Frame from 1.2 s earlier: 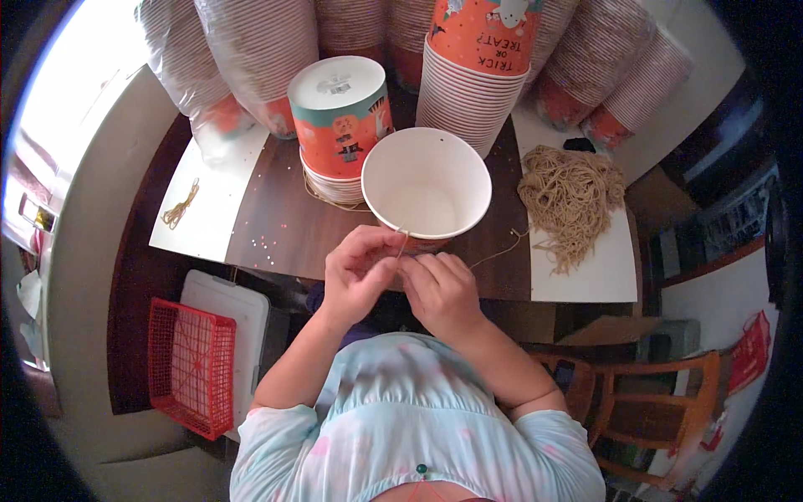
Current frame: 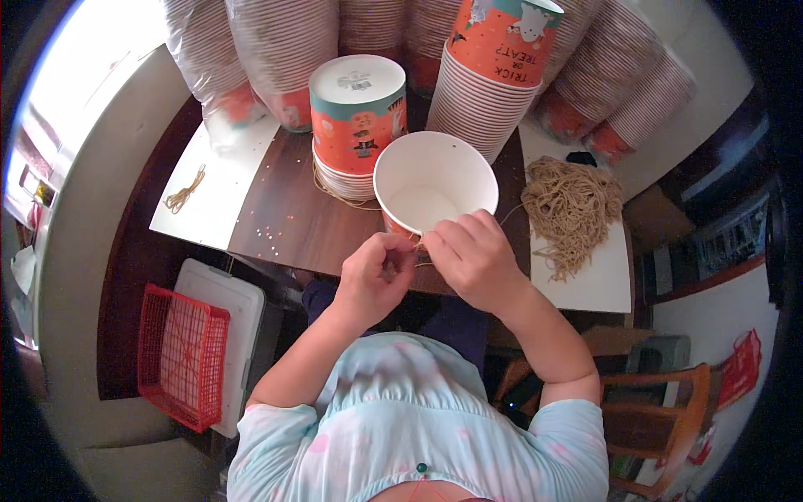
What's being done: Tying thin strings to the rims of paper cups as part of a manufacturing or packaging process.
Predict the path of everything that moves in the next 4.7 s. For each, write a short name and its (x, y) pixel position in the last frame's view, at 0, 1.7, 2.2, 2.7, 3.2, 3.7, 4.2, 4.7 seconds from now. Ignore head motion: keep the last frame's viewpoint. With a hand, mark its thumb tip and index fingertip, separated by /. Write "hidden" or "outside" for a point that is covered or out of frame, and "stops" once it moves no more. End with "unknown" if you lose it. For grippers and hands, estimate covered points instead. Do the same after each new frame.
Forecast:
orange Halloween paper cup: (434, 187) (416, 186) (418, 184) (424, 179) (402, 191) (464, 187) stops
thin twine string: (429, 264) (460, 248) (467, 245) (407, 272) (422, 310) (382, 253) (431, 253) (428, 267)
left hand: (407, 260)/(404, 244) (396, 253)/(396, 242) (389, 254)/(389, 252) (392, 260)/(395, 258) (403, 322)/(404, 326) (266, 281)/(271, 294) (416, 233)/(431, 266) (413, 270)/(418, 279)
right hand: (436, 254)/(436, 244) (415, 236)/(406, 232) (418, 232)/(408, 236) (423, 253)/(426, 235) (442, 240)/(441, 232) (516, 228)/(515, 217) (419, 265)/(414, 241) (441, 267)/(442, 254)

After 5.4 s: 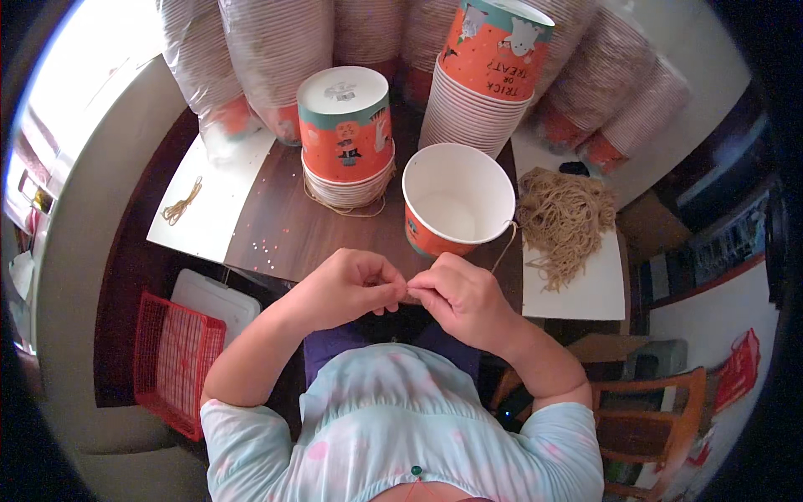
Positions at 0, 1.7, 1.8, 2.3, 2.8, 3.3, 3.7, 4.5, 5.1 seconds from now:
thin twine string: (496, 262) (466, 235) (467, 236) (482, 262) (478, 256) (479, 265) (478, 265) (438, 221) (439, 246)
left hand: (399, 287)/(401, 293) (410, 201)/(410, 204) (407, 203)/(406, 205) (424, 204)/(420, 209) (417, 199)/(416, 205) (391, 210)/(390, 199) (392, 211)/(393, 205) (388, 220)/(384, 223) (393, 252)/(398, 252)
right hand: (415, 295)/(419, 284) (419, 199)/(422, 208) (420, 199)/(423, 207) (432, 204)/(429, 207) (433, 201)/(433, 199) (425, 206)/(424, 207) (417, 204)/(416, 205) (437, 243)/(430, 198) (442, 266)/(441, 255)

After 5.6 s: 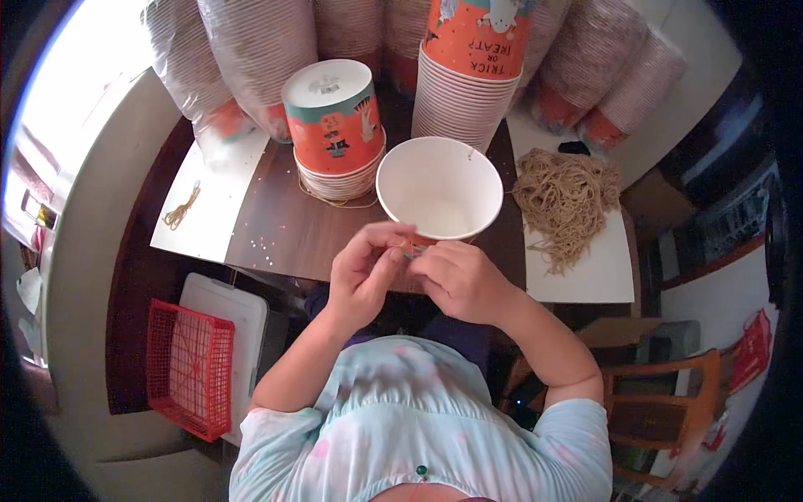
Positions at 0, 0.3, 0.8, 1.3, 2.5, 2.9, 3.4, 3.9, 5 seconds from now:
orange Halloween paper cup: (439, 191) (424, 185) (463, 211) (460, 242) (443, 238) (427, 197) (373, 191) (364, 193) (365, 192)
thin twine string: (420, 255) (461, 236) (515, 199) (417, 249) (455, 277) (410, 258) (369, 251) (372, 232) (371, 205)
left hand: (396, 249)/(400, 244) (398, 251)/(403, 237) (405, 263)/(406, 253) (396, 239)/(395, 244) (380, 276)/(382, 268) (400, 260)/(397, 257) (373, 260)/(368, 257) (364, 260)/(360, 257) (366, 255)/(364, 258)
right hand: (423, 280)/(419, 272) (419, 269)/(415, 261) (433, 256)/(420, 249) (446, 268)/(447, 248) (398, 303)/(402, 294) (423, 272)/(427, 267) (383, 265)/(378, 259) (387, 251)/(373, 249) (379, 256)/(367, 253)

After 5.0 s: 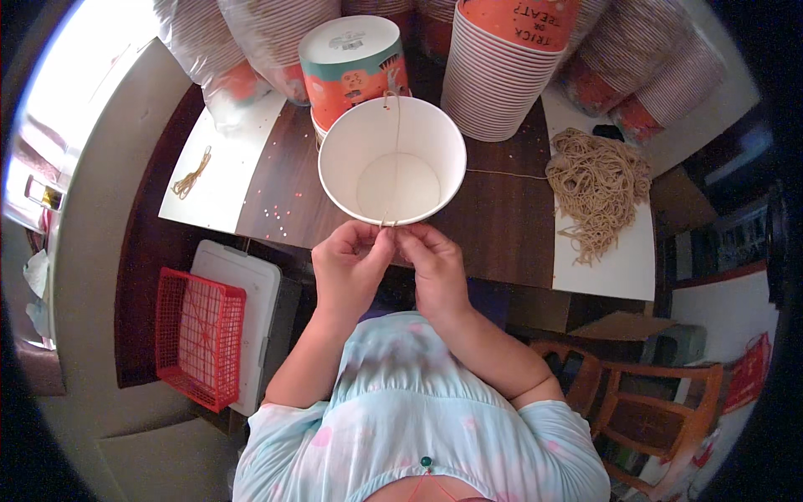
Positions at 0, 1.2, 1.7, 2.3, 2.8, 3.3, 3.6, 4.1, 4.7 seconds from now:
orange Halloween paper cup: (391, 162) (402, 159) (391, 166) (421, 191) outside (355, 62) stops
thin twine string: (395, 176) (391, 236) (379, 249) (346, 239) (260, 110) (298, 124) (325, 140) hidden hidden
thin twine string: (509, 174) (509, 174) (509, 174) (509, 174) (509, 174) (509, 174) (509, 174) (526, 172) (545, 190)
left hand: (389, 231)/(386, 233) (384, 250)/(377, 248) (374, 264)/(365, 272) (330, 214)/(317, 231) (268, 134)/(275, 147) (304, 133)/(296, 125) (311, 116)/(291, 83) (614, 457)/(635, 429) (473, 202)/(460, 200)
right hand: (403, 232)/(390, 228) (407, 250)/(421, 224) (406, 229)/(414, 225) (477, 189)/(486, 167) (372, 63)/(321, 33) (371, 137)/(349, 120) (484, 122)/(487, 113) (464, 172)/(471, 170) (485, 214)/(494, 208)

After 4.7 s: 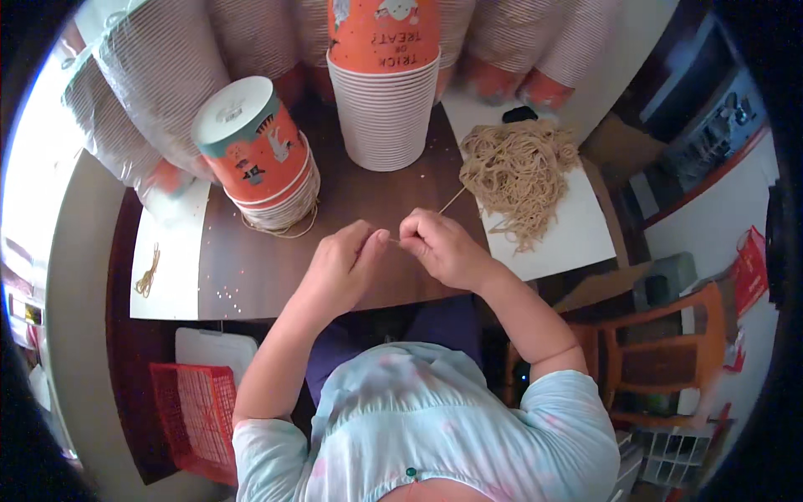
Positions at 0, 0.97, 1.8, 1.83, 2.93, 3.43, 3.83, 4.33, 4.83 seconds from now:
orange Halloween paper cup: (384, 33) (384, 33) (384, 33) (382, 16) (370, 184) (363, 232) (371, 228) (382, 234) (381, 238)
thin twine string: (450, 202) (462, 235) (521, 98) (522, 94) (476, 189) (444, 281) (463, 253) (451, 222) (393, 240)
left hand: (382, 238)/(373, 239) (376, 263)/(385, 281) (346, 60)/(318, 37) (343, 38)/(313, 20) (318, 187)/(263, 157) (361, 281)/(339, 249) (371, 294)/(350, 268) (337, 195)/(340, 188) (390, 244)/(388, 234)
right hand: (402, 243)/(408, 235) (392, 276)/(385, 259) (488, 10)/(486, 6) outside (444, 208)/(446, 171) (440, 232)/(419, 215) (425, 206)/(425, 194) (437, 157)/(413, 159) (409, 198)/(388, 202)

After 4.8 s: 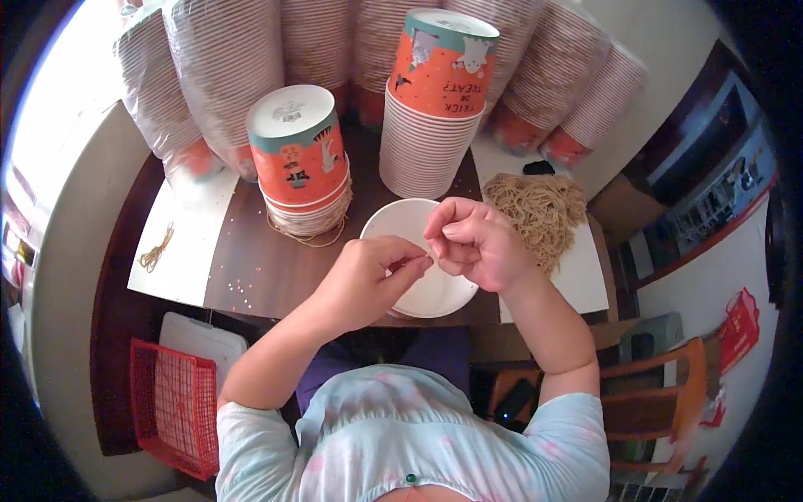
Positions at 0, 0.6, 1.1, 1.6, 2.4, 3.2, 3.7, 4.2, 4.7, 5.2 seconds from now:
orange Halloween paper cup: (420, 260) (420, 260) (418, 261) (417, 260) (432, 233) (416, 242) (414, 244) (414, 248) (413, 249) (400, 246)
thin twine string: (435, 262) (398, 232) (383, 222) (380, 223) (393, 253) (390, 294) (396, 298) (403, 302) (409, 303) (396, 308)
left hand: (424, 267)/(421, 258) (383, 231)/(385, 231) (359, 228)/(365, 222) (362, 229)/(370, 222) (366, 260)/(366, 259) (369, 290)/(376, 287) (383, 298)/(388, 292) (394, 309)/(393, 295) (399, 321)/(400, 302) (392, 308)/(391, 302)
right hand: (451, 229)/(432, 229) (411, 237)/(409, 229) (389, 227)/(390, 227) (387, 227)/(388, 229) (407, 280)/(399, 241) (386, 338)/(389, 328) (401, 298)/(389, 277) (406, 318)/(405, 314) (392, 334)/(393, 328) (413, 313)/(415, 308)

